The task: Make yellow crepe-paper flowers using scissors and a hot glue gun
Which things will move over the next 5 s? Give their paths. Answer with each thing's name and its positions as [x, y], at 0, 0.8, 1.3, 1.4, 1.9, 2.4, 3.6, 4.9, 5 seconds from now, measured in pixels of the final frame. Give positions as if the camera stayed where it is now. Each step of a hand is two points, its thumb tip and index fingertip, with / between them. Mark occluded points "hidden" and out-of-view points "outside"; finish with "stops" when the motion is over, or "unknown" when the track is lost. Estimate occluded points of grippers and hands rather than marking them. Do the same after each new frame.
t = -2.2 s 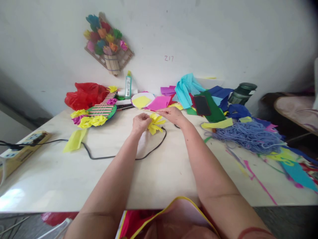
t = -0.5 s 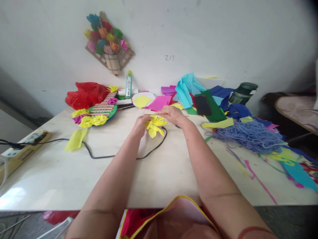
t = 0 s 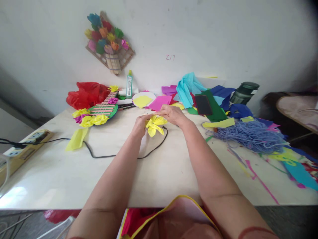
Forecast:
yellow crepe-paper flower: [156, 124] [157, 125] [157, 125] [157, 125] [157, 125] [158, 127] [142, 114] [160, 123] [161, 123]
thin wooden skewer: [157, 114] [158, 114] hidden hidden hidden hidden [146, 103] [172, 115] [173, 115]
white hot glue gun: [145, 139] [145, 139] [145, 139] [145, 139] [145, 139] [145, 139] [153, 124] [133, 120] [133, 120]
left hand: [153, 115]/[152, 117] [155, 116]/[154, 120] [155, 117]/[155, 120] [154, 117]/[155, 119] [155, 116]/[155, 119] [159, 115]/[155, 121] [134, 106]/[133, 109] [157, 115]/[156, 118] [158, 115]/[157, 118]
right hand: [159, 113]/[154, 114] [156, 113]/[155, 116] [156, 114]/[154, 116] [156, 115]/[154, 116] [156, 115]/[155, 116] [158, 118]/[157, 119] [156, 129]/[158, 126] [183, 118]/[179, 113] [187, 116]/[183, 111]

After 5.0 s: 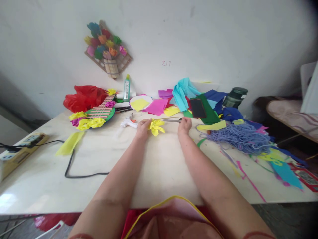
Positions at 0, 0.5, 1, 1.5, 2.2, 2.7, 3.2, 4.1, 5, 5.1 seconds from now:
left hand: [154, 118]/[153, 121] [159, 122]/[158, 123] [159, 123]/[158, 125] stops
right hand: [183, 119]/[179, 115] [162, 121]/[159, 120] [160, 123]/[159, 123] [160, 123]/[158, 124] [160, 123]/[159, 124] [162, 124]/[160, 125] stops

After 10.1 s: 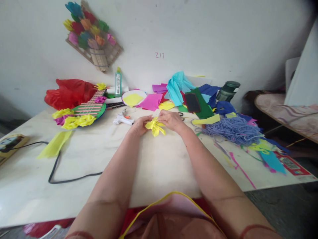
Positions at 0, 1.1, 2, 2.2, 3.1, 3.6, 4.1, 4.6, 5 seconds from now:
left hand: [152, 117]/[155, 117] [158, 119]/[153, 120] [156, 119]/[151, 120] [156, 119]/[150, 120] [157, 118]/[151, 120] [155, 117]/[151, 119] [151, 118]/[153, 115] [153, 121]/[156, 119] [156, 122]/[156, 119]

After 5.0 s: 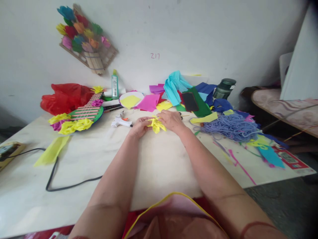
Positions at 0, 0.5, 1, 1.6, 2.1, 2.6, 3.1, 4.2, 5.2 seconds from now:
yellow crepe-paper flower: [157, 124] [156, 122] [155, 121] [154, 120] [152, 118] [150, 116] [149, 116] [142, 109] [110, 104]
thin wooden skewer: [182, 116] [181, 116] [180, 116] [179, 116] [173, 116] [172, 116] [173, 116] [169, 122] [168, 126]
left hand: [154, 123]/[154, 120] [152, 121]/[153, 117] [151, 121]/[151, 117] [150, 120]/[150, 117] [147, 119]/[147, 116] [145, 118]/[145, 115] [144, 117]/[144, 115] [136, 112]/[135, 109] [107, 108]/[107, 105]
right hand: [159, 119]/[157, 117] [158, 118]/[158, 117] [157, 117]/[159, 119] [157, 117]/[159, 118] [159, 116]/[160, 118] [160, 115]/[162, 117] [161, 115]/[162, 117] [163, 121]/[162, 122] [123, 123]/[122, 120]

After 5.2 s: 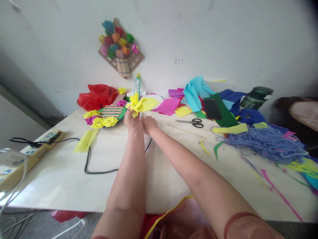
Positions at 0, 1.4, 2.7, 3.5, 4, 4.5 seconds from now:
yellow crepe-paper flower: [136, 105] [167, 113] [164, 116] stops
white hot glue gun: [142, 118] [180, 109] [205, 107] [185, 109] stops
black-handled scissors: [192, 122] [192, 122] [218, 129] [221, 128] stops
left hand: [133, 108]/[133, 106] [162, 115]/[161, 113] [159, 117]/[158, 115] stops
right hand: [144, 124]/[142, 121] [174, 116]/[176, 115] [193, 110]/[197, 110] [180, 117]/[180, 119] [179, 119]/[183, 120] [178, 119]/[185, 122]

